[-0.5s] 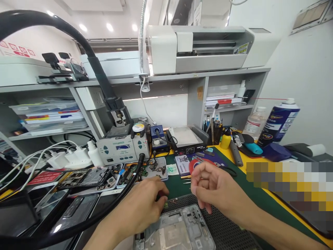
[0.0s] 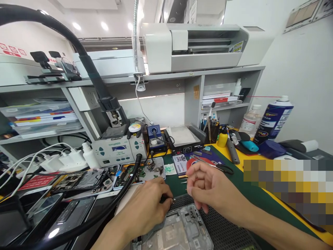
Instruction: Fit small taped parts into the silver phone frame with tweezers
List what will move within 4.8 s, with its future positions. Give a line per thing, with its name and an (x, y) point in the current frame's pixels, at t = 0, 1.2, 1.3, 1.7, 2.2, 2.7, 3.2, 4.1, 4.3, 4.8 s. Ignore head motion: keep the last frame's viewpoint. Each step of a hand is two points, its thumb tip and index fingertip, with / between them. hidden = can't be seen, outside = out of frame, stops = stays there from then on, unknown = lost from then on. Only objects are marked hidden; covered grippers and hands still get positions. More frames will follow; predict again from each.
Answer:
tiny taped phone part: (173, 200) (183, 188) (183, 186) (183, 185) (183, 184) (183, 197) (187, 195) (182, 192) (183, 196) (172, 189)
left hand: (170, 199)/(175, 206) (183, 185)/(181, 194) (184, 184)/(182, 194) (186, 185)/(182, 187) (186, 187)/(179, 183) (183, 203)/(177, 176) (190, 194)/(184, 189) (187, 195)/(183, 198) (185, 194)/(182, 199) (175, 187)/(171, 190)
right hand: (189, 192)/(190, 178) (185, 192)/(185, 172) (184, 191)/(183, 170) (182, 190)/(187, 174) (188, 177)/(193, 169) (187, 191)/(187, 186) (186, 185)/(187, 187) (187, 191)/(187, 185) (189, 194)/(187, 189) (180, 186)/(183, 182)

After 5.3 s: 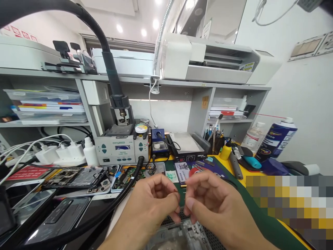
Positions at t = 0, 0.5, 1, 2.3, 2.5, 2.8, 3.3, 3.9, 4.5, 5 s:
tiny taped phone part: (180, 199) (184, 200) (187, 204) (188, 207) stops
left hand: (183, 199)/(177, 199) (187, 197)/(183, 201) (192, 205)/(187, 207) (194, 206)/(189, 212) (194, 209)/(189, 213) (196, 207)/(191, 213) (196, 206)/(190, 213) (195, 207)/(190, 216) (189, 211)/(187, 213) (184, 215)/(185, 213)
right hand: (185, 200)/(187, 188) (186, 198)/(188, 185) (184, 198)/(186, 185) (185, 200)/(188, 189) (185, 204)/(190, 191) (185, 204)/(190, 195) (184, 209)/(191, 195) (184, 212)/(190, 195) (181, 212)/(189, 197) (186, 203)/(189, 196)

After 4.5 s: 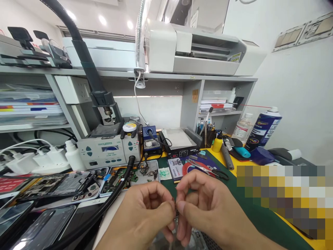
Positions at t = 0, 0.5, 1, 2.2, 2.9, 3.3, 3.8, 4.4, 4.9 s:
tiny taped phone part: (176, 206) (176, 207) (176, 208) (178, 204) (181, 204) (181, 205) (180, 206) (180, 201) (180, 201)
left hand: (178, 210)/(175, 212) (173, 214)/(174, 212) (178, 208)/(176, 212) (181, 207)/(176, 212) (183, 202)/(180, 213) (185, 206)/(178, 211) (182, 210)/(176, 211) (180, 200)/(182, 202) (184, 200)/(179, 208)
right hand: (169, 212)/(178, 195) (173, 203)/(178, 193) (173, 219)/(180, 195) (177, 216)/(181, 193) (186, 211)/(188, 196) (180, 211)/(189, 197) (178, 212)/(188, 199) (180, 207)/(187, 195) (178, 198)/(185, 189)

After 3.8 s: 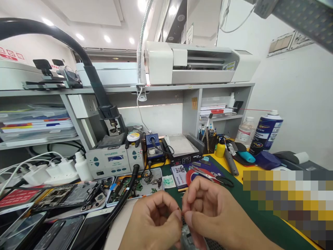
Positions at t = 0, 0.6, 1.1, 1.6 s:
tiny taped phone part: (183, 214) (183, 209) (183, 209) (179, 201)
left hand: (185, 218)/(179, 219) (182, 208)/(185, 210) (187, 209)/(182, 216) (183, 199)/(181, 211)
right hand: (180, 220)/(190, 207) (183, 215)/(190, 203) (180, 206)/(188, 197) (185, 199)/(186, 193)

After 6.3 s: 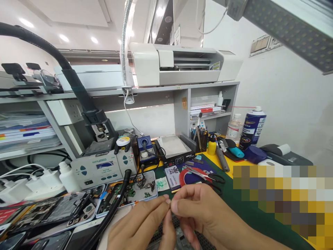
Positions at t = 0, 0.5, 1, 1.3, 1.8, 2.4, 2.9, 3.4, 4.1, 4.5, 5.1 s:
tiny taped phone part: (170, 203) (170, 205) (171, 208) (172, 210) (174, 210) (173, 211) (170, 212) (173, 217) (174, 217) (173, 215) hidden
right hand: (169, 209)/(174, 211) (168, 208)/(176, 206) (173, 197)/(177, 207) (172, 205)/(174, 212) (172, 210)/(176, 213) (172, 213)/(175, 218) (170, 215)/(174, 221) (175, 218)/(177, 221) (177, 222)/(178, 225) (181, 208)/(182, 212) (214, 184)/(214, 180)

